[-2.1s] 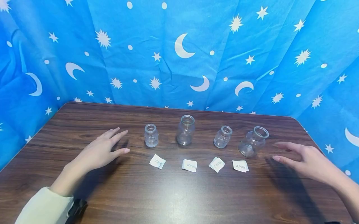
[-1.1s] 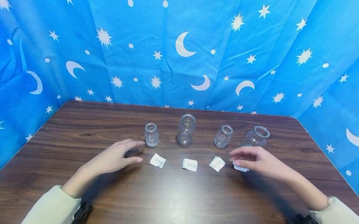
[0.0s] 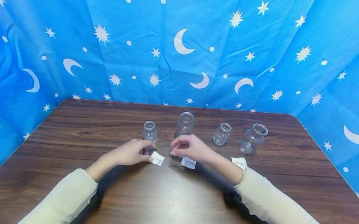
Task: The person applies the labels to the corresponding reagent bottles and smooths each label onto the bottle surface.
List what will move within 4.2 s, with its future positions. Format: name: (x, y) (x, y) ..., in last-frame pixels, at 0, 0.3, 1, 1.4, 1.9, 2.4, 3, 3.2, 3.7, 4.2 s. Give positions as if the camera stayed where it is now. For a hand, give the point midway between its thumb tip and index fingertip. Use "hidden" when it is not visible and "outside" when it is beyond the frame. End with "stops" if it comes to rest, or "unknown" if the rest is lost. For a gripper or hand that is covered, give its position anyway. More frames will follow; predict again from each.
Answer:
white handwritten label: (157, 159) (157, 159) (157, 158) (156, 158) (156, 158) (157, 159) (155, 149) (157, 149) (161, 148) (160, 149)
left hand: (157, 154) (157, 155) (156, 155) (156, 156) (155, 156) (156, 154) (154, 145) (155, 145) (159, 148) (163, 153)
right hand: (174, 151) (167, 155) (163, 157) (164, 158) (164, 159) (164, 160) (165, 152) (167, 151) (169, 149) (166, 151)

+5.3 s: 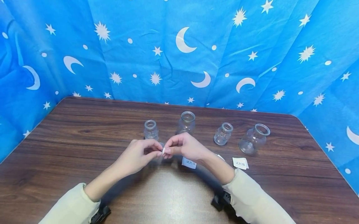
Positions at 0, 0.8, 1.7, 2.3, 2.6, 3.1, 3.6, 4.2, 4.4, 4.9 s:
white handwritten label: (163, 151) (163, 152) (158, 150) (151, 150) (151, 150) (156, 150) (159, 150) (159, 148) (157, 148) (154, 142)
white label backing paper: hidden hidden (162, 151) (160, 160) (156, 162) stops
left hand: (165, 153) (165, 153) (159, 151) (152, 151) (152, 150) (158, 150) (160, 150) (157, 150) (153, 147) (151, 142)
right hand: (167, 151) (167, 152) (169, 150) (167, 155) (166, 153) (162, 151) (163, 151) (166, 150) (165, 149) (162, 144)

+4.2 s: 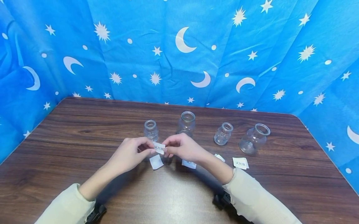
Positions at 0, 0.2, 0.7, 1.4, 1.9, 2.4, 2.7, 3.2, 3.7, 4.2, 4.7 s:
white handwritten label: (159, 148) (157, 148) (154, 142) (152, 142) stops
left hand: (157, 150) (153, 147) (151, 142) (149, 143) (148, 142) (148, 140) (148, 140) (148, 134) stops
right hand: (165, 150) (165, 149) (161, 144) (160, 143) (159, 141) (159, 135) stops

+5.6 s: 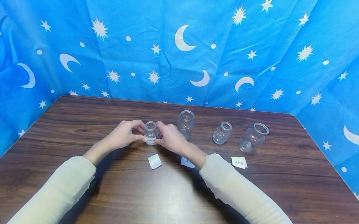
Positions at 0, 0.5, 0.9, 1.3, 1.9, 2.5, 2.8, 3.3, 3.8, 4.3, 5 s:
left hand: (150, 134) (150, 135) (150, 136) (151, 135) (151, 135) (151, 137) (151, 136) (150, 135) (143, 143) (177, 154) (188, 161)
right hand: (157, 135) (158, 136) (158, 136) (158, 136) (158, 136) (159, 136) (159, 135) (158, 134) (170, 144) (197, 160) (196, 162)

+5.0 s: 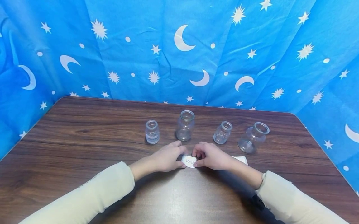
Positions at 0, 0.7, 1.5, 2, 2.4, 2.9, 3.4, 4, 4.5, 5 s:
white handwritten label: (189, 162) (189, 161) (191, 154) (188, 149) (189, 151) (188, 154) (190, 156) (192, 157) stops
left hand: (189, 161) (186, 160) (187, 152) (184, 150) (188, 153) (190, 154) (192, 155) (193, 156) stops
right hand: (197, 162) (198, 161) (201, 153) (204, 149) (196, 155) (193, 156) (194, 157) (197, 158) stops

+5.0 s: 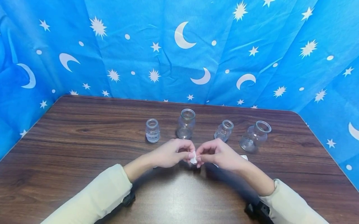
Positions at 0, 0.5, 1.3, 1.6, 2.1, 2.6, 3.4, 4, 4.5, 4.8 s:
white handwritten label: (194, 158) (199, 157) (206, 154) (223, 150) (212, 153) (201, 147) (192, 147) (193, 144) (188, 140) (188, 139)
white label backing paper: hidden (191, 156) (192, 154) (176, 156) (200, 162) stops
left hand: (196, 156) (192, 155) (188, 153) (177, 155) (183, 156) (194, 143) (195, 145) (190, 143) (187, 139) (185, 138)
right hand: (199, 158) (205, 159) (215, 156) (226, 152) (217, 154) (206, 148) (197, 148) (199, 145) (197, 143) (197, 141)

